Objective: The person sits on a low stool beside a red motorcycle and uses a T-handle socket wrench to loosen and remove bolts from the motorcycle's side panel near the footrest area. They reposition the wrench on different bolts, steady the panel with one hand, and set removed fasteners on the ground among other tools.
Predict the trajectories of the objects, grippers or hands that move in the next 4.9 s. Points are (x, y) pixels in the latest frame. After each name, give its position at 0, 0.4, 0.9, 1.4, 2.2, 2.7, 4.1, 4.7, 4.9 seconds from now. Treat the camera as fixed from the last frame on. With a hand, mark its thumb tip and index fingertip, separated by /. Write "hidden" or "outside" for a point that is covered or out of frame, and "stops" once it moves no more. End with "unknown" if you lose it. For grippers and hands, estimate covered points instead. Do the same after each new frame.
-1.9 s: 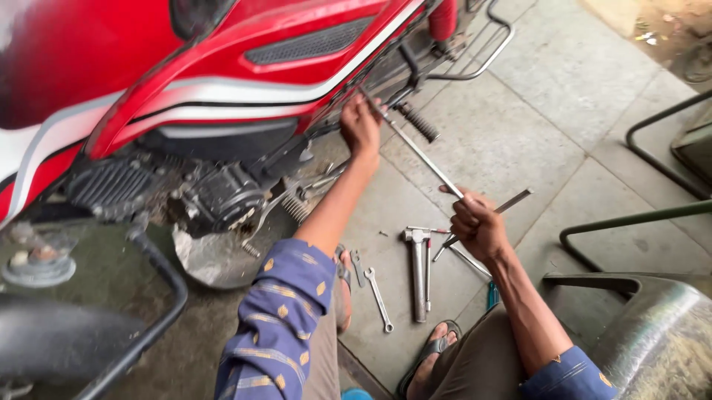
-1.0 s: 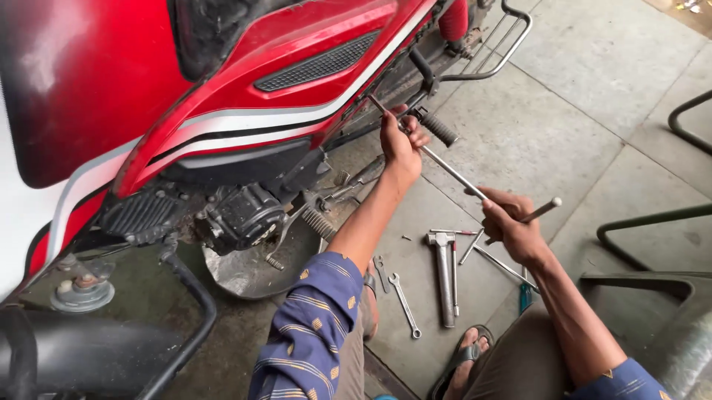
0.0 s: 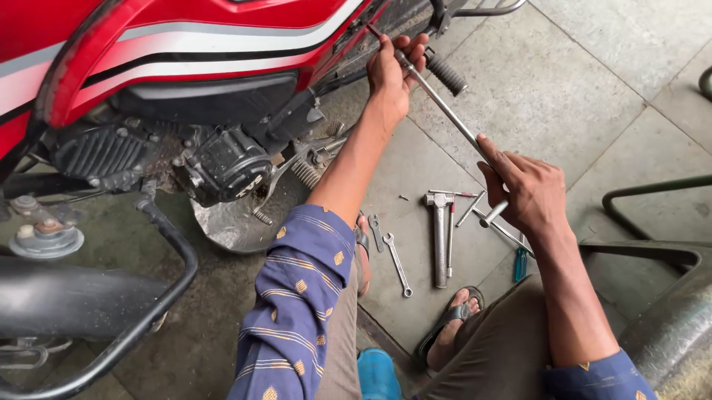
T-handle socket wrench: (461, 127) (465, 142) (472, 131) (479, 206) (521, 187) (443, 186) (411, 140) (408, 134) (403, 130)
left hand: (382, 35)/(404, 40) (377, 36)/(396, 42) (385, 19)/(410, 23) (379, 45)/(400, 61) (384, 37)/(404, 53) (388, 37)/(408, 46) (381, 31)/(398, 42) stops
right hand: (483, 165)/(479, 136) (479, 173)/(493, 135) (509, 183)/(508, 154) (476, 214)/(475, 212) (511, 162)/(486, 189) (445, 191)/(435, 195) (385, 155)/(387, 139) stops

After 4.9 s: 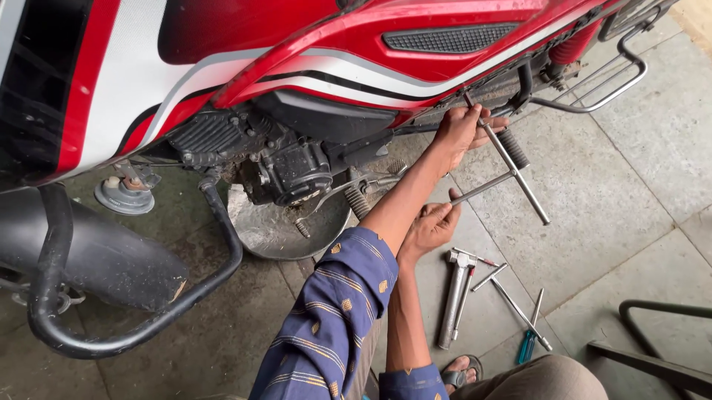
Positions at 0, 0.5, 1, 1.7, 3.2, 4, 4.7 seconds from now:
T-handle socket wrench: (474, 192) (476, 203) (470, 190) (476, 206) (468, 195) (499, 235) (488, 289)
right hand: (450, 207)/(453, 194) (450, 209)/(450, 195) (445, 205)/(447, 192) (451, 211)/(452, 197) (445, 207)/(445, 194) (494, 229)/(501, 222) (515, 281)/(493, 262)

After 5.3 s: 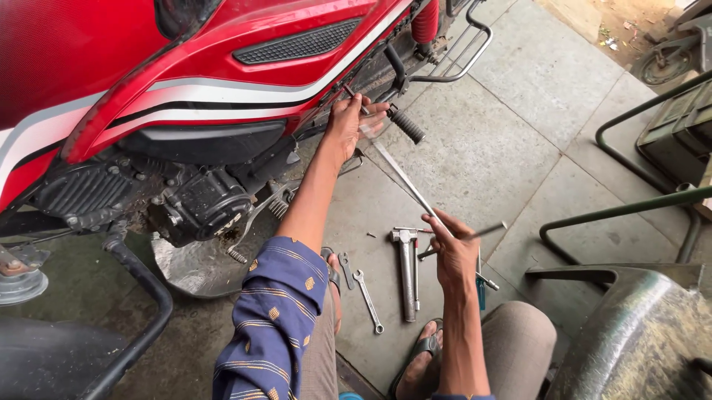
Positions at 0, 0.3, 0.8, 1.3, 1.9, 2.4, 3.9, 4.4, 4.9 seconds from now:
T-handle socket wrench: (416, 194) (420, 179) (419, 179) (418, 176) (421, 176) (423, 180) (425, 171) (432, 176) (437, 177)
metal screwdriver bit: (353, 96) (353, 98) (355, 95) (359, 96) (358, 96) (362, 96) (368, 102) (370, 107) (371, 111)
right hand: (435, 222)/(436, 209) (442, 205)/(439, 195) (443, 204)/(438, 195) (443, 203)/(437, 193) (447, 204)/(440, 194) (454, 207)/(436, 196) (455, 198)/(436, 193) (457, 199)/(438, 192) (464, 197)/(443, 194)

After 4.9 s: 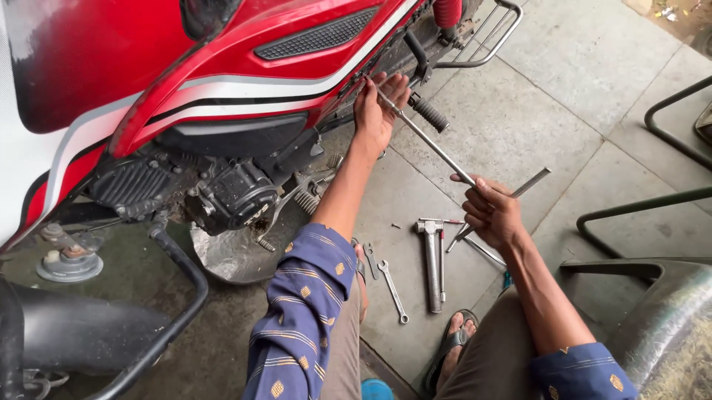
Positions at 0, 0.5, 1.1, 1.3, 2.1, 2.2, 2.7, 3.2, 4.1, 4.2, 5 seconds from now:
T-handle socket wrench: (448, 161) (450, 164) (452, 169) (451, 172) (435, 157) (434, 163) (412, 160) (433, 168) stops
metal screwdriver bit: (382, 96) (376, 86) (373, 89) (374, 90) (366, 82) (369, 80) (344, 77) (346, 79) (358, 77) (357, 81) (383, 83)
left hand: (368, 78)/(384, 75) (379, 94)/(410, 96) (402, 119)/(426, 138) (401, 119)/(425, 138) (357, 71)/(365, 65) (356, 75)/(364, 68) (353, 87)/(367, 83) (354, 85)/(367, 87) (352, 75)/(365, 70) (350, 77)/(364, 71) (367, 66)/(379, 61)
right hand: (477, 181)/(456, 179) (471, 177)/(451, 177) (461, 185)/(451, 174) (461, 187)/(458, 171) (465, 180)/(457, 173) (462, 184)/(459, 172) (437, 197)/(432, 172) (475, 206)/(506, 186) (458, 197)/(445, 195) (461, 194)/(444, 193) (461, 195)/(443, 186)

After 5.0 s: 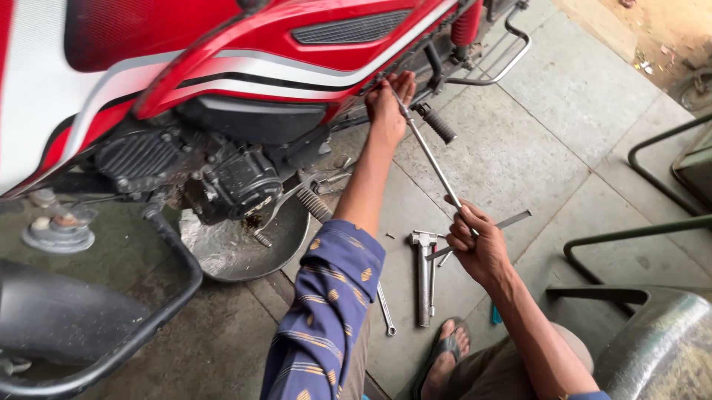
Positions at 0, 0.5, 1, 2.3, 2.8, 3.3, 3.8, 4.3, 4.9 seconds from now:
T-handle socket wrench: (441, 177) (443, 180) (470, 192) (455, 199) (485, 189) (479, 188) (470, 188) (461, 192) (439, 191)
metal screwdriver bit: (395, 96) (397, 98) (404, 80) (376, 121) (373, 114) (383, 127) (379, 106) (383, 95) (369, 93)
left hand: (382, 78)/(394, 75) (389, 83)/(395, 75) (405, 72)/(407, 58) (376, 100)/(381, 103) (372, 109)/(391, 129) (386, 128)/(388, 115) (389, 109)/(396, 107) (390, 101)/(400, 102) (380, 95)/(390, 96)
right hand: (464, 207)/(447, 198) (469, 214)/(455, 205) (499, 230)/(488, 219) (488, 221)/(479, 211) (531, 214)/(503, 206) (526, 213)/(495, 204) (517, 213)/(489, 204) (508, 215)/(482, 208) (465, 225)/(459, 213)

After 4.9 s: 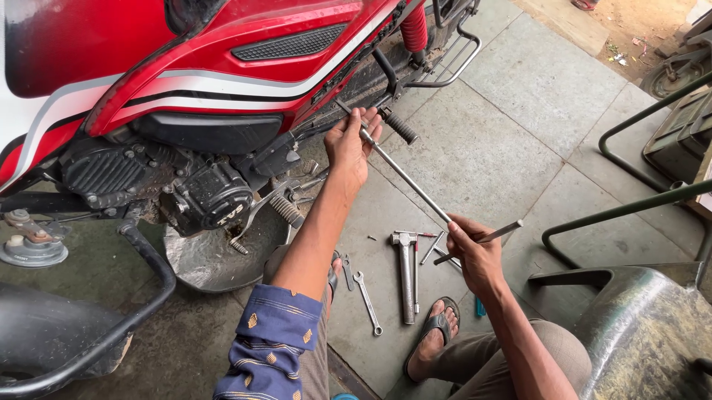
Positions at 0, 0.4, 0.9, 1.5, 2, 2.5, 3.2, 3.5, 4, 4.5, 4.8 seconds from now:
T-handle socket wrench: (423, 196) (424, 189) (423, 185) (429, 190) (431, 182) (427, 178) (411, 184) (405, 189) (402, 178) (409, 176) (411, 175)
metal screwdriver bit: (346, 109) (350, 99) (358, 101) (368, 101) (367, 97) (347, 89) (343, 107) (338, 121) (341, 118) (348, 115) (346, 109)
left hand: (356, 110)/(367, 109) (361, 105)/(373, 106) (367, 107)/(377, 108) (376, 109)/(387, 117) (377, 106)/(388, 118) (354, 88)/(367, 93) (349, 104)/(364, 109) (333, 106)/(336, 105) (336, 103)/(343, 102) (340, 101)/(346, 97) (343, 101)/(347, 95)
right hand: (452, 227)/(445, 216) (456, 223)/(449, 214) (457, 220)/(444, 210) (460, 224)/(448, 213) (458, 211)/(448, 203) (464, 207)/(452, 197) (439, 216)/(429, 203) (434, 208)/(422, 201) (434, 202)/(423, 197) (431, 198)/(426, 190) (432, 195)/(428, 187)

